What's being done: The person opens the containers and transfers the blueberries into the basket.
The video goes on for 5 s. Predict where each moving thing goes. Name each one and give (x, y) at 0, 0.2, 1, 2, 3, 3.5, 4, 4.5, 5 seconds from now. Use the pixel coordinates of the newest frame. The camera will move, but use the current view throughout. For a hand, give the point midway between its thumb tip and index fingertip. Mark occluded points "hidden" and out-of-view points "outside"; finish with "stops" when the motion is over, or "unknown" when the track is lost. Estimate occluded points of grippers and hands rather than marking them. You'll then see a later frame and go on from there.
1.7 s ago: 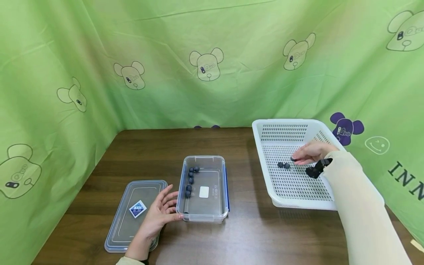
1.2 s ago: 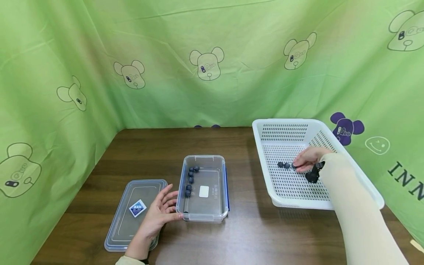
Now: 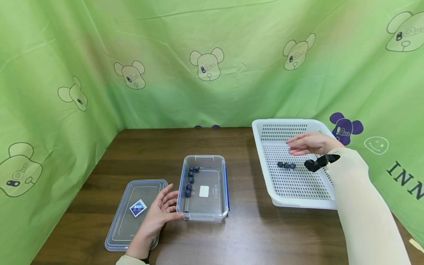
blueberry: (188, 193) (188, 193) (188, 193) (188, 193) (190, 194) (193, 180) (208, 168) (229, 153) (253, 147)
right hand: (299, 145) (290, 142) (239, 154) (205, 195) (203, 195) (205, 183) (220, 169) (242, 154) (266, 149)

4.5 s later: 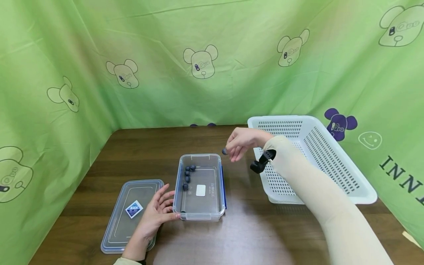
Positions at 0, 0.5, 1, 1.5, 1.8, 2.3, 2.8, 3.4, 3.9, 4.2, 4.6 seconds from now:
blueberry: (225, 152) (248, 146) (272, 142) (294, 150) (295, 156) (295, 161) stops
right hand: (238, 153) (261, 147) (285, 145) (306, 153) (306, 159) (306, 163) (306, 163) (289, 136) (259, 138) (237, 151) (218, 170)

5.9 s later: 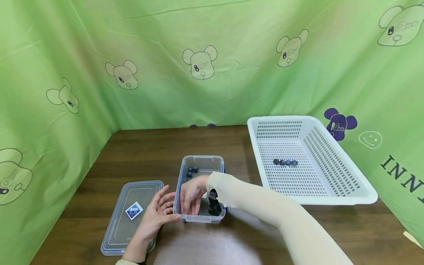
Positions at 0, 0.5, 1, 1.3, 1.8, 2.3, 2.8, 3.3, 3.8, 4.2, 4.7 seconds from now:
blueberry: (185, 213) (186, 212) (192, 190) (207, 175) (240, 155) (265, 153) (275, 163) (276, 170) stops
right hand: (196, 215) (196, 211) (204, 188) (218, 173) (251, 153) (277, 151) (287, 162) (286, 169) (288, 165) (285, 152) (267, 141)

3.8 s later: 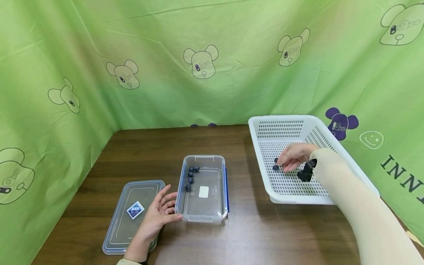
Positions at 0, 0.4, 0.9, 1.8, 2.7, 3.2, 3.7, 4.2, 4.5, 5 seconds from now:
blueberry: (188, 188) (188, 188) (188, 188) (188, 188) (188, 188) (188, 190) (192, 184) (210, 164) (225, 154) (247, 148)
right hand: (289, 165) (287, 152) (269, 141) (213, 170) (199, 188) (198, 191) (203, 184) (222, 165) (237, 156) (259, 149)

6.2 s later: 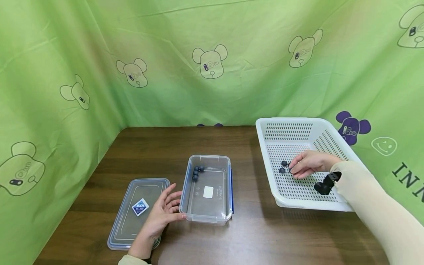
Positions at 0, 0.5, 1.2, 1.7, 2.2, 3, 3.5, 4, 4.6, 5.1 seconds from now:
blueberry: (195, 178) (195, 178) (195, 178) (195, 178) (195, 178) (195, 178) (194, 181) (194, 184) (199, 175) (218, 163)
right hand: (302, 172) (299, 175) (293, 159) (273, 144) (235, 154) (210, 180) (204, 182) (203, 186) (210, 177) (229, 165)

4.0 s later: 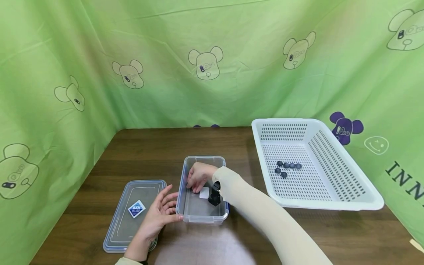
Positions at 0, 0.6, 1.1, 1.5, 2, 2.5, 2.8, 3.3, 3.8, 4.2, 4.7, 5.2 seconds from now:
blueberry: (190, 185) (195, 175) (215, 163) (237, 155) (264, 154) (285, 165) (294, 170) (293, 175) (291, 175) (291, 175) hidden hidden
right hand: (200, 186) (206, 177) (225, 165) (248, 158) (276, 156) (296, 167) (304, 172) (304, 177) (304, 175) (299, 156) (266, 146) (233, 154)

